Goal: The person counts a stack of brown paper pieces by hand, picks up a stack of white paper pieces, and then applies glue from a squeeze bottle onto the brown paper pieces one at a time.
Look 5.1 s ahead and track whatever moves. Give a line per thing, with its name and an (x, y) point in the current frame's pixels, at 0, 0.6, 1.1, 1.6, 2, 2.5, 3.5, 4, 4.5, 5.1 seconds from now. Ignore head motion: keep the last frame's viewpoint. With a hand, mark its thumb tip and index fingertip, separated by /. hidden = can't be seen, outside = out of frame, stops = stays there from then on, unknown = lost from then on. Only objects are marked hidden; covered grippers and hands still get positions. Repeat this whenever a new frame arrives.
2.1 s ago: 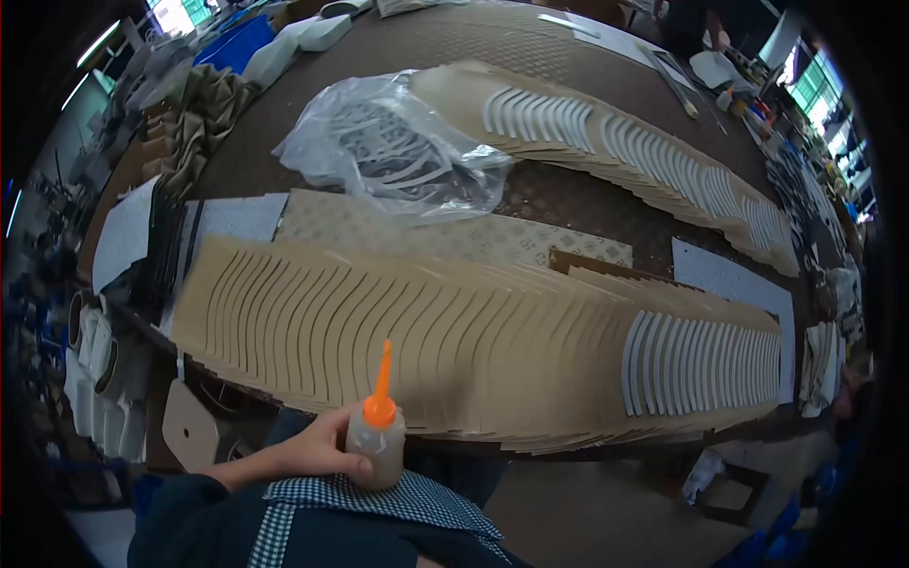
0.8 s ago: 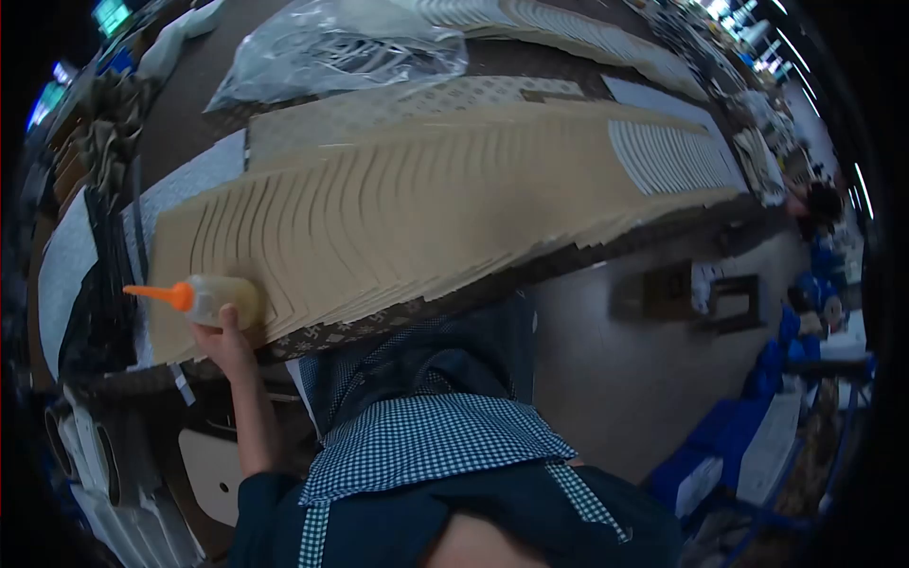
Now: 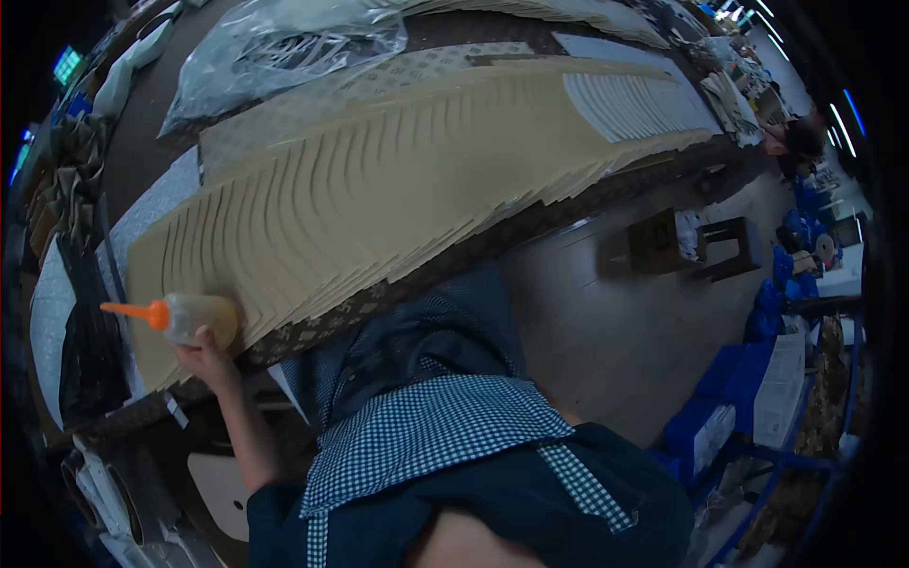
glue squeeze bottle with orange nozzle: (192, 318) (197, 316) (203, 321) (202, 304) (218, 302) (173, 287) (242, 187) (217, 188) (163, 182) (117, 209)
left hand: (198, 329)/(176, 310) (231, 278)/(196, 272) (218, 328)/(179, 310) (209, 318)/(188, 281) (228, 332)/(183, 282) (170, 319)/(151, 284) (150, 293)/(135, 279) unknown
right hand: (524, 378)/(529, 381) (528, 398)/(532, 404) (498, 344)/(504, 349) (421, 271)/(400, 237) (232, 283)/(238, 263) (189, 274)/(200, 232) (257, 164)/(248, 160) (224, 168)/(232, 152) (156, 177)/(172, 130) (113, 219)/(106, 170)

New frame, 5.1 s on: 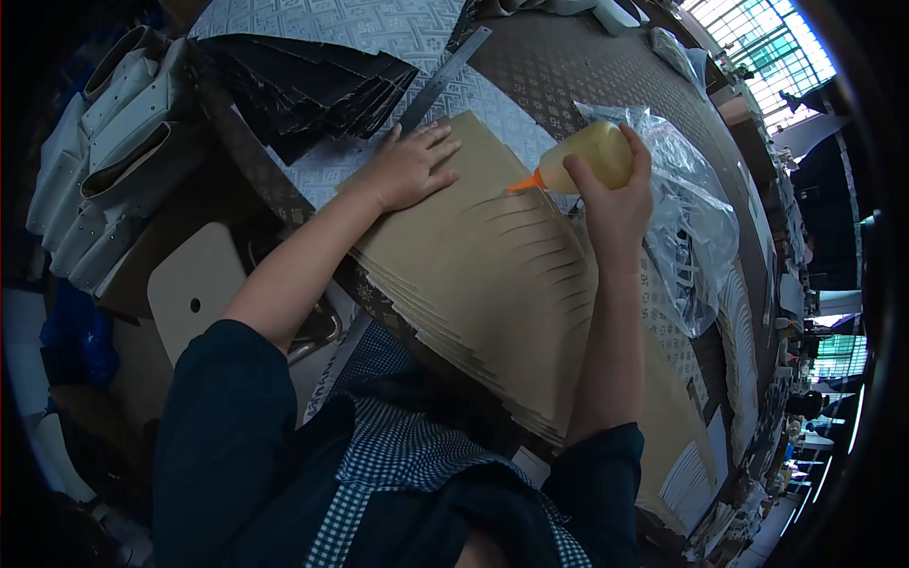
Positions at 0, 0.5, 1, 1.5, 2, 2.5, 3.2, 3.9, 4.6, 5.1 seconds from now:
glue squeeze bottle with orange nozzle: (579, 162) (572, 154) (570, 150) (571, 163) (566, 176) (611, 214) (598, 223) (584, 224) (559, 223) (543, 230)
right hand: (572, 161)/(620, 132) (558, 155)/(612, 116) (564, 154)/(615, 119) (573, 151)/(619, 125) (562, 180)/(618, 136) (626, 211)/(653, 211) (614, 222)/(636, 219) (602, 222)/(619, 216) (582, 219)/(592, 211) (563, 225)/(579, 209)

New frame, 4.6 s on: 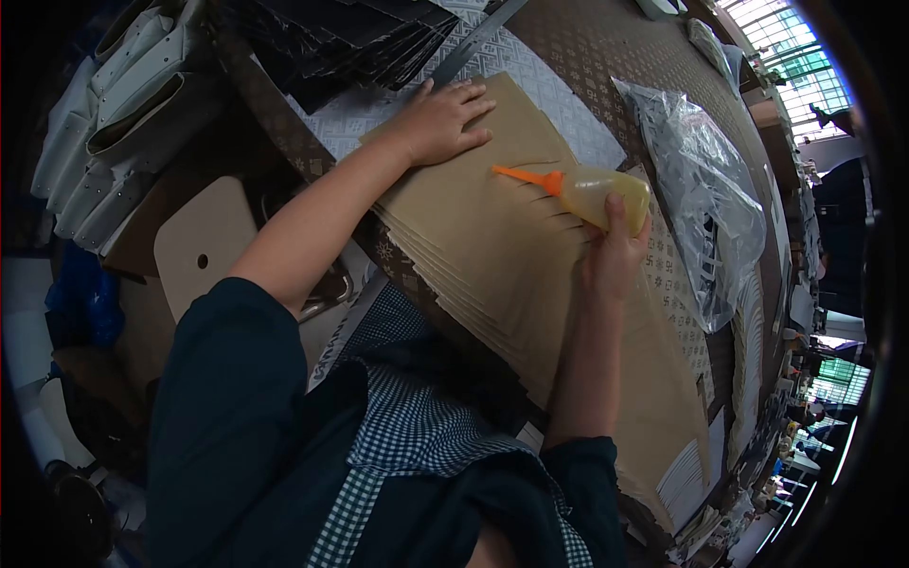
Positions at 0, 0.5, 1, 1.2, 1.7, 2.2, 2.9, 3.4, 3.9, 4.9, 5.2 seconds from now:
glue squeeze bottle with orange nozzle: (595, 196) (579, 201) (567, 219) (566, 225) (623, 198) (644, 224) (625, 221) (608, 218) (591, 222) (614, 224) (658, 241)
right hand: (621, 194)/(630, 187) (601, 198)/(616, 184) (590, 218)/(603, 196) (588, 223)/(603, 200) (643, 202)/(652, 197) (663, 229)/(675, 228) (645, 224)/(656, 218) (629, 221)/(640, 211) (614, 225)/(627, 208) (635, 232)/(647, 222) (676, 251)/(685, 248)

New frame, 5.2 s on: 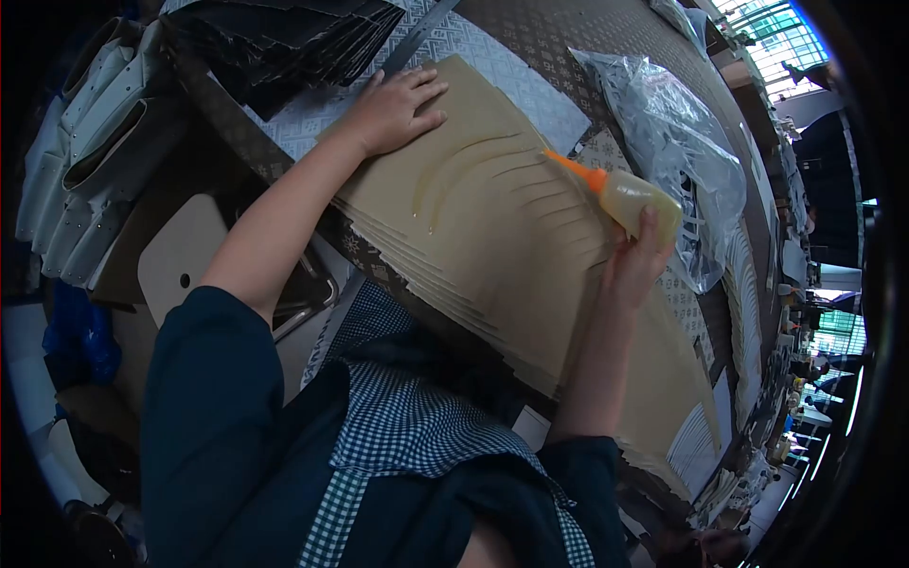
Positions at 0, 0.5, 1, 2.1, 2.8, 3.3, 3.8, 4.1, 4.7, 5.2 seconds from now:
glue squeeze bottle with orange nozzle: (631, 202) (618, 203) (600, 199) (569, 211) (564, 227) (600, 222) (601, 223) (643, 220) (632, 222) (625, 219)
right hand: (650, 208)/(661, 205) (636, 206)/(651, 201) (620, 200)/(635, 191) (592, 212)/(605, 191) (584, 229)/(600, 202) (631, 237)/(615, 218) (631, 239)/(619, 217) (672, 236)/(664, 219) (656, 228)/(670, 225) (648, 225)/(661, 218)

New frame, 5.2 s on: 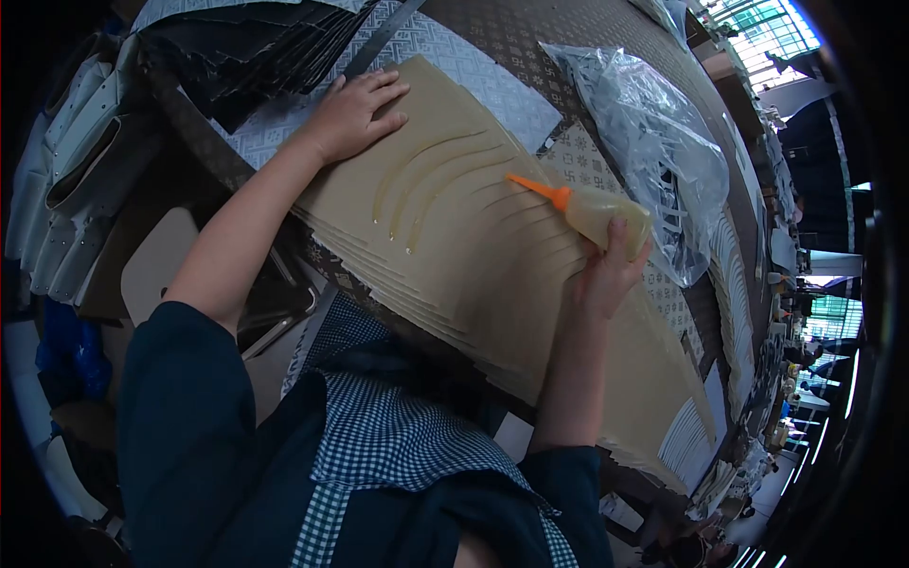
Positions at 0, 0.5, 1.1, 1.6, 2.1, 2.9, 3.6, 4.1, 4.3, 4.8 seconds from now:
glue squeeze bottle with orange nozzle: (598, 214) (579, 212) (557, 217) (544, 234) (546, 235) (612, 233) (586, 230) (573, 235) (567, 239) (559, 257)
right hand: (622, 219)/(636, 212) (603, 215)/(614, 206) (583, 216)/(594, 202) (570, 232)/(582, 208) (571, 236)/(584, 212) (632, 241)/(644, 234) (609, 234)/(620, 223) (596, 237)/(609, 220) (591, 240)/(603, 221) (586, 260)/(597, 228)

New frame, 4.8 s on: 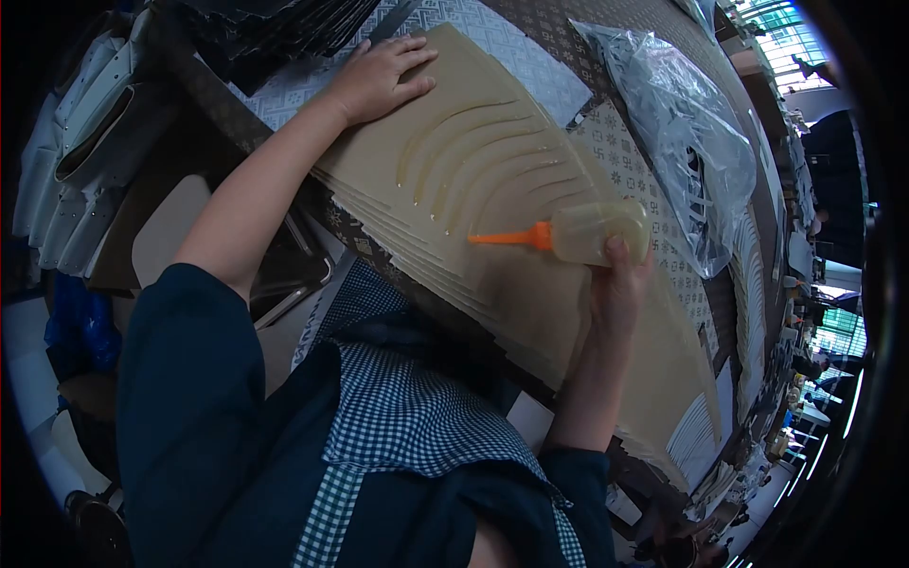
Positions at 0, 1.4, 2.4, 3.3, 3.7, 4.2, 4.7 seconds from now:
glue squeeze bottle with orange nozzle: (588, 233) (644, 228) (612, 226) (595, 249) (606, 240) (660, 243) (643, 239)
right hand: (616, 238)/(627, 207) (667, 234)/(674, 229) (637, 229)/(647, 215) (621, 254)/(632, 218) (633, 247)/(642, 226) (680, 253)/(691, 246) (664, 247)/(675, 236)

